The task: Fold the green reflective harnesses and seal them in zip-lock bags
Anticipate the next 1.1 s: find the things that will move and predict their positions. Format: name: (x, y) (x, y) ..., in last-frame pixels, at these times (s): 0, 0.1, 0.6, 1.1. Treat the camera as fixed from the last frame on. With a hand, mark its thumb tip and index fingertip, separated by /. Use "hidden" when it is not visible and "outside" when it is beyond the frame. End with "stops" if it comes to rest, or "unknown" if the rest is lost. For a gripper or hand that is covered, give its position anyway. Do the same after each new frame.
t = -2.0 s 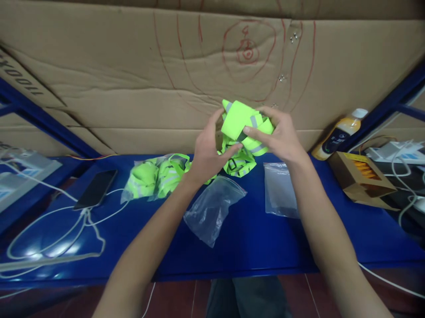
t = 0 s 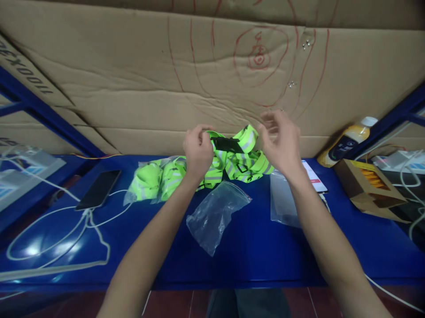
green reflective harness: (238, 150) (236, 155) (251, 153) (252, 161)
left hand: (207, 134)/(214, 128) (207, 133)/(214, 134) (251, 148)/(250, 126) (242, 147)/(246, 139)
right hand: (256, 122)/(261, 118) (252, 126)/(246, 125) (249, 123)/(250, 135) (241, 129)/(250, 143)

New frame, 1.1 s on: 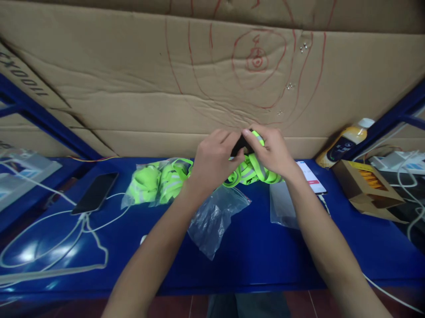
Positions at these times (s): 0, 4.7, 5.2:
green reflective harness: (251, 163) (231, 164) (232, 176)
left hand: (241, 149)/(244, 141) (165, 92)/(194, 103) (223, 133)/(226, 136)
right hand: (240, 131)/(249, 145) (316, 98)/(279, 105) (234, 134)/(248, 140)

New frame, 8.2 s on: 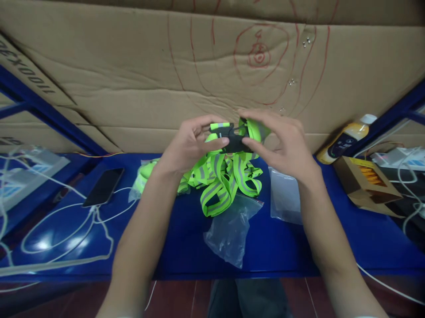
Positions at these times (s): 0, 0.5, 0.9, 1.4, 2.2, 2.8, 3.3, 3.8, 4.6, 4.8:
green reflective harness: (230, 165) (237, 160) (237, 152) (236, 153) (233, 140) (242, 148) (240, 144) (228, 134) (241, 142) (238, 141)
left hand: (235, 144)/(231, 130) (241, 136)/(235, 130) (228, 131)/(225, 116) (237, 139)/(234, 121) (235, 135)/(231, 129) (242, 146)/(241, 133) (235, 144)/(231, 135) (233, 133)/(226, 125) (241, 148)/(230, 122) (236, 140)/(233, 133)
right hand: (241, 146)/(233, 122) (254, 136)/(258, 133) (240, 148)/(231, 125) (238, 150)/(241, 142) (241, 146)/(230, 117) (250, 148)/(255, 145) (252, 140)/(241, 128) (239, 145)/(225, 128) (243, 142)/(249, 140) (240, 143)/(247, 142)

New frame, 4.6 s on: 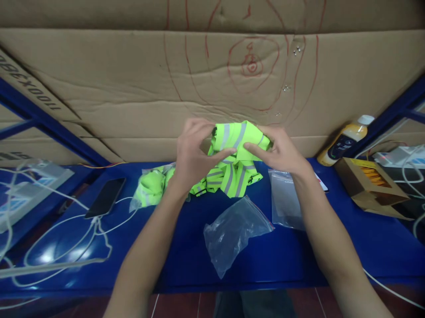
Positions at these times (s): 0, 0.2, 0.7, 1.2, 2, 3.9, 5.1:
green reflective harness: (238, 148) (235, 148) (232, 151) (237, 151) (227, 152) (241, 132) (229, 141)
left hand: (238, 154)/(226, 130) (232, 147)/(229, 140) (226, 135)/(216, 152) (229, 127)/(228, 151) (218, 125)/(230, 145) (214, 127)/(231, 131) (234, 158)/(231, 130)
right hand: (239, 149)/(245, 146) (236, 150)/(244, 148) (230, 158)/(238, 150) (232, 151)/(235, 131) (238, 149)/(222, 138) (248, 131)/(252, 129) (229, 150)/(235, 127)

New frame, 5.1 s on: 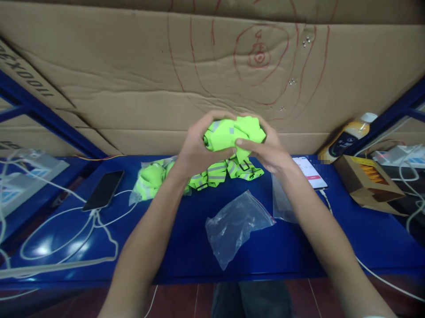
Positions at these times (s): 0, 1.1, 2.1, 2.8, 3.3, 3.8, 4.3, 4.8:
green reflective harness: (234, 134) (243, 137) (291, 115) (270, 130) (276, 129) (265, 136) (261, 137) (259, 138)
clear zip-lock bag: (236, 227) (236, 227) (237, 161) (225, 142) (223, 141) (224, 142) (225, 148) (224, 150)
left hand: (240, 152)/(237, 122) (246, 128)/(239, 135) (241, 167)/(239, 136) (244, 175)/(229, 109) (242, 171)/(229, 116) (251, 170)/(234, 122) (255, 171)/(236, 121) (257, 168)/(237, 124)
right hand: (235, 142)/(240, 120) (234, 147)/(241, 127) (287, 114)/(299, 100) (265, 134)/(273, 118) (269, 134)/(279, 114) (255, 142)/(266, 124) (248, 144)/(260, 128) (247, 145)/(253, 125)

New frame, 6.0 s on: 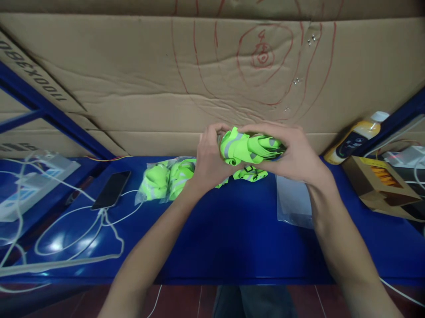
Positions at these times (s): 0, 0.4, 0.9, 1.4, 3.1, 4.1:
green reflective harness: (250, 148) (249, 145) (247, 142) (243, 148) (233, 147) (234, 156)
clear zip-lock bag: (222, 153) (227, 155) (227, 152) (229, 155) (224, 163) (233, 154)
left hand: (255, 166)/(230, 131) (257, 164)/(233, 127) (243, 153)/(231, 129) (247, 161)/(235, 133) (240, 167)/(234, 141) (255, 164)/(237, 133)
right hand: (248, 165)/(236, 136) (242, 156)/(239, 136) (234, 144)/(250, 142) (238, 164)/(237, 145) (231, 159)/(242, 159) (237, 162)/(241, 170)

